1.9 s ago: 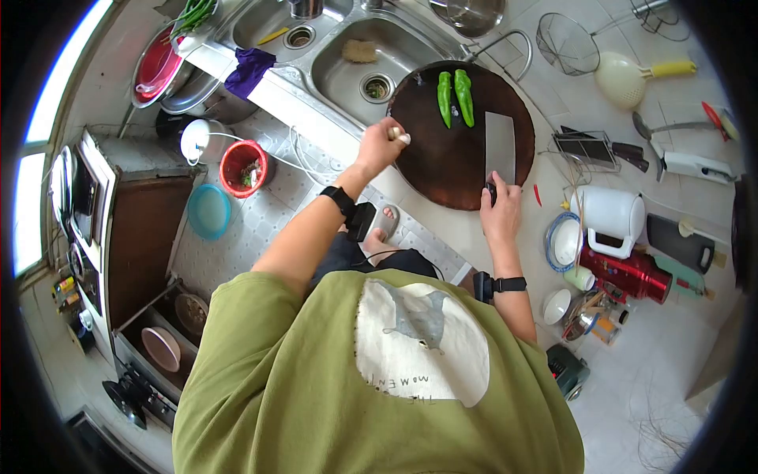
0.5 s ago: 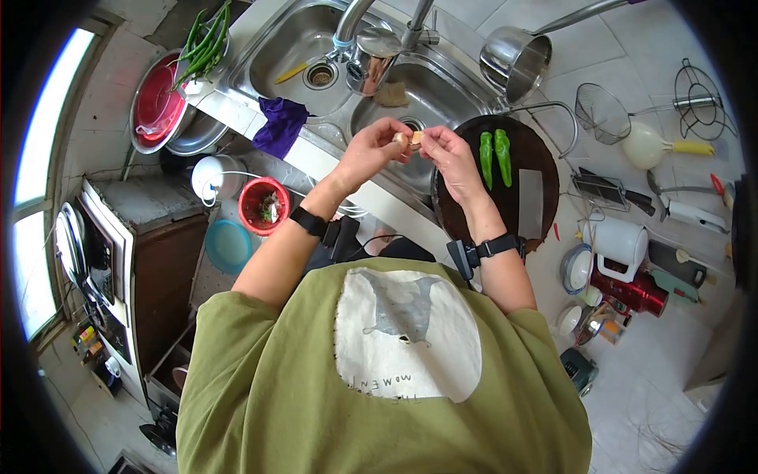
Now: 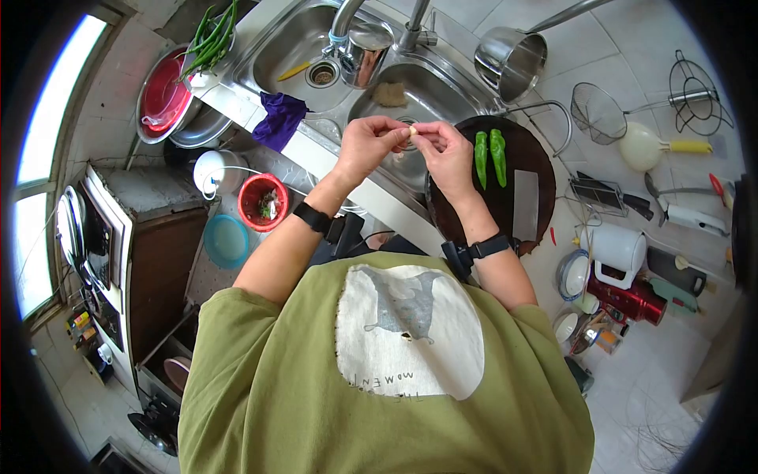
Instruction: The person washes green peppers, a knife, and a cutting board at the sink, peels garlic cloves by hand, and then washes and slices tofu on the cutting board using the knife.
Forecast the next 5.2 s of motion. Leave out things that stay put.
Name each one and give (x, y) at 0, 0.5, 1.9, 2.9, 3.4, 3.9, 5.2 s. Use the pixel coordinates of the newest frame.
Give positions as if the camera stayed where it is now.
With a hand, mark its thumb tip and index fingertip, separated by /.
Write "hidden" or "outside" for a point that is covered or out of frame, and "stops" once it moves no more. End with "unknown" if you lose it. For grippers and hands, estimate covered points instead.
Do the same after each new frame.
left hand: (409, 131)/(409, 132) (414, 131)/(414, 131) (409, 128)/(404, 130) (409, 132)/(408, 138) (402, 137)/(401, 139) (392, 132)/(391, 134) (403, 130)/(413, 130)

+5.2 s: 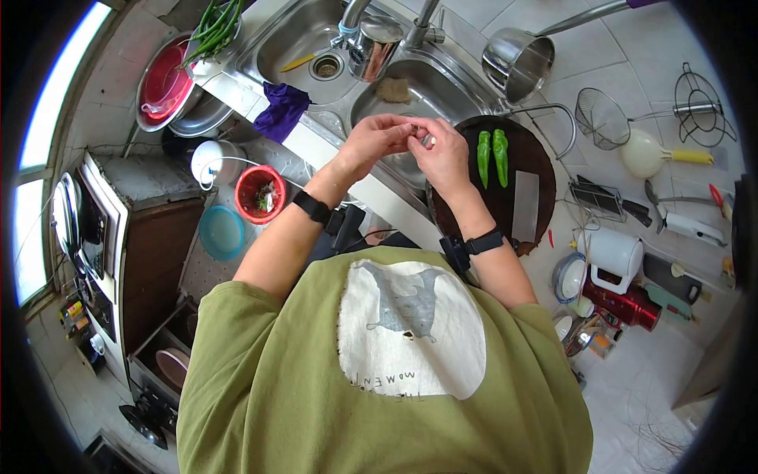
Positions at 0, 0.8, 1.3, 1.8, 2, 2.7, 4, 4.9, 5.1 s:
garlic cloves: (424, 137) (419, 129) (418, 129) (421, 128) (424, 125) (426, 130) (424, 94) (455, 79) (447, 78)
left hand: (409, 125)/(419, 125) (395, 123)/(409, 119) (410, 128)/(407, 130) (406, 123)/(405, 122) (411, 125)/(410, 123) (413, 130)/(410, 132) (418, 98)/(422, 103) (465, 184)/(464, 188) (469, 186)/(467, 188)
right hand: (411, 140)/(411, 122) (417, 136)/(411, 117) (418, 135)/(413, 119) (416, 133)/(412, 119) (420, 127)/(419, 118) (419, 132)/(420, 122) (436, 90)/(423, 82) (461, 65)/(456, 67) (452, 65)/(447, 69)

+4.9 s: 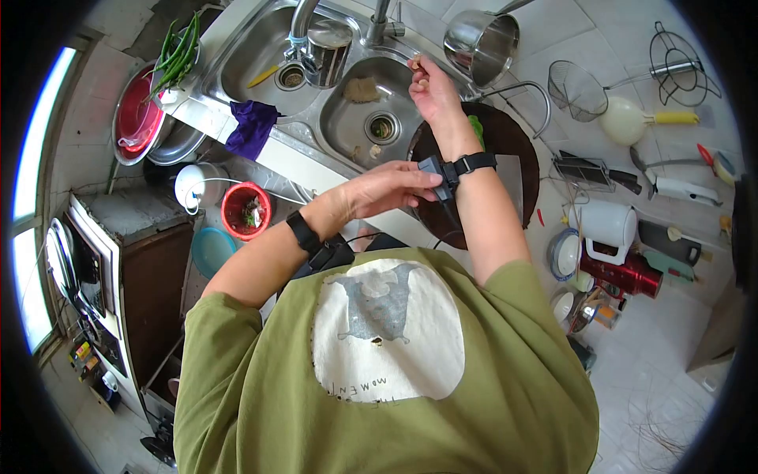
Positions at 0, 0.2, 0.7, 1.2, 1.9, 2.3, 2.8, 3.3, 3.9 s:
garlic cloves: (417, 71) (408, 72) (394, 90) (375, 114) (384, 115) (384, 124) (404, 121) (394, 122) (381, 124)
left hand: (437, 179)/(436, 183) (442, 180)/(440, 182) (435, 191)/(434, 192) (358, 112)/(365, 113) (375, 122)/(379, 125) (378, 129)/(381, 132) (367, 122)/(377, 135) (358, 109)/(388, 124) (372, 123)/(376, 120)
right hand: (421, 56)/(416, 59) (411, 58)/(407, 63) (406, 61)/(401, 66) (381, 111)/(373, 111) (393, 118)/(386, 113) (390, 121)/(383, 119) (414, 114)/(401, 117) (393, 124)/(389, 122) (380, 132)/(379, 122)

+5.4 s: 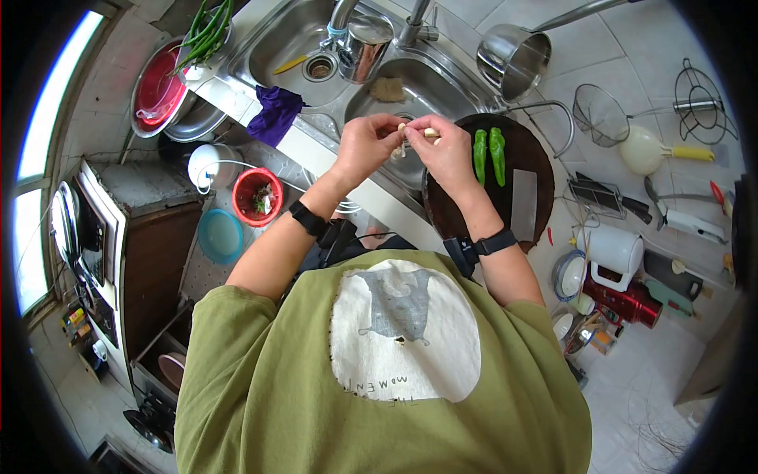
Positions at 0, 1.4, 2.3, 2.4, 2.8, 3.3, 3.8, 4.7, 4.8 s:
right hand: (408, 131)/(413, 128) (414, 128)/(420, 126) (422, 127)/(421, 129) (420, 129)/(419, 131) (417, 133)/(418, 134) (417, 132)/(419, 133) (414, 134)/(415, 131) (423, 128)/(427, 127) (423, 127)/(428, 127)

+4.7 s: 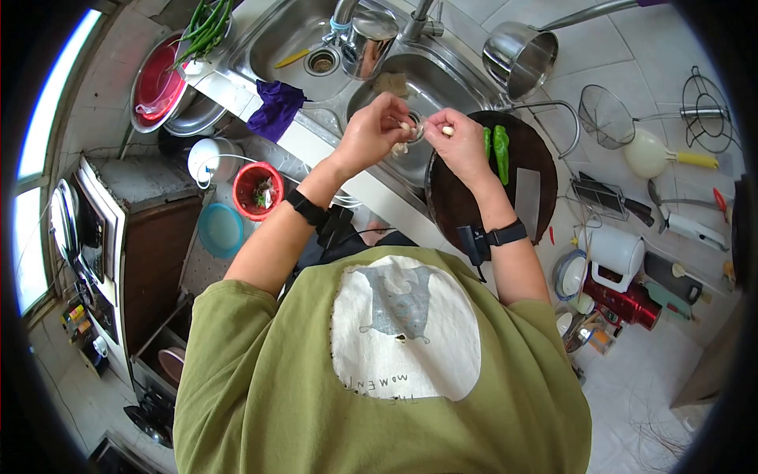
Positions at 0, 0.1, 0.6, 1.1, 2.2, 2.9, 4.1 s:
garlic cloves: (424, 128) (425, 128) (448, 117) hidden hidden (383, 98) (378, 119)
left hand: (406, 129)/(404, 114) (406, 129)/(407, 113) (396, 114)/(404, 124) (335, 70)/(342, 80) (384, 81)/(400, 87) (334, 84)/(345, 81) (367, 84)/(389, 92)
right hand: (427, 126)/(432, 126) (428, 125)/(433, 126) (438, 113)/(440, 113) (443, 25)/(439, 6) (445, 26)/(446, 9) (390, 74)/(376, 72) (442, 16)/(437, 10)

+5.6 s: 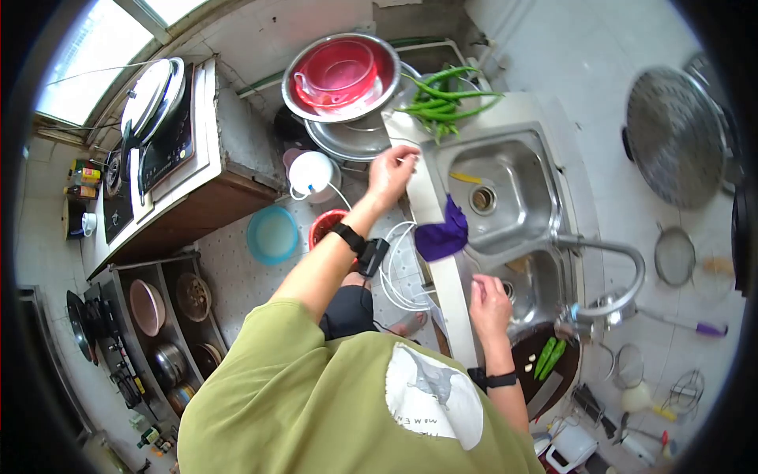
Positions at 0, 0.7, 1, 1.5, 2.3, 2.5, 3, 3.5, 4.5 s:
clear plastic bag of tofu: (336, 75) (336, 71) (333, 58) (341, 60) (502, 348) (504, 386) (494, 365) (481, 326) (472, 316)
left hand: (414, 157)/(419, 153) (344, 97)/(338, 102) (340, 75)/(340, 72) (322, 40)/(332, 36) (550, 412)/(575, 372) (538, 375)/(549, 358) (518, 326)/(523, 334) (493, 297)/(499, 301) (469, 283)/(478, 292)
right hand: (477, 285)/(478, 280) (440, 201)/(445, 196) (441, 200)/(446, 194) (442, 206)/(449, 199) (522, 309)/(497, 276) (522, 346)/(508, 329) (514, 345)/(507, 337) (507, 316)/(501, 308) (582, 264)/(580, 262)

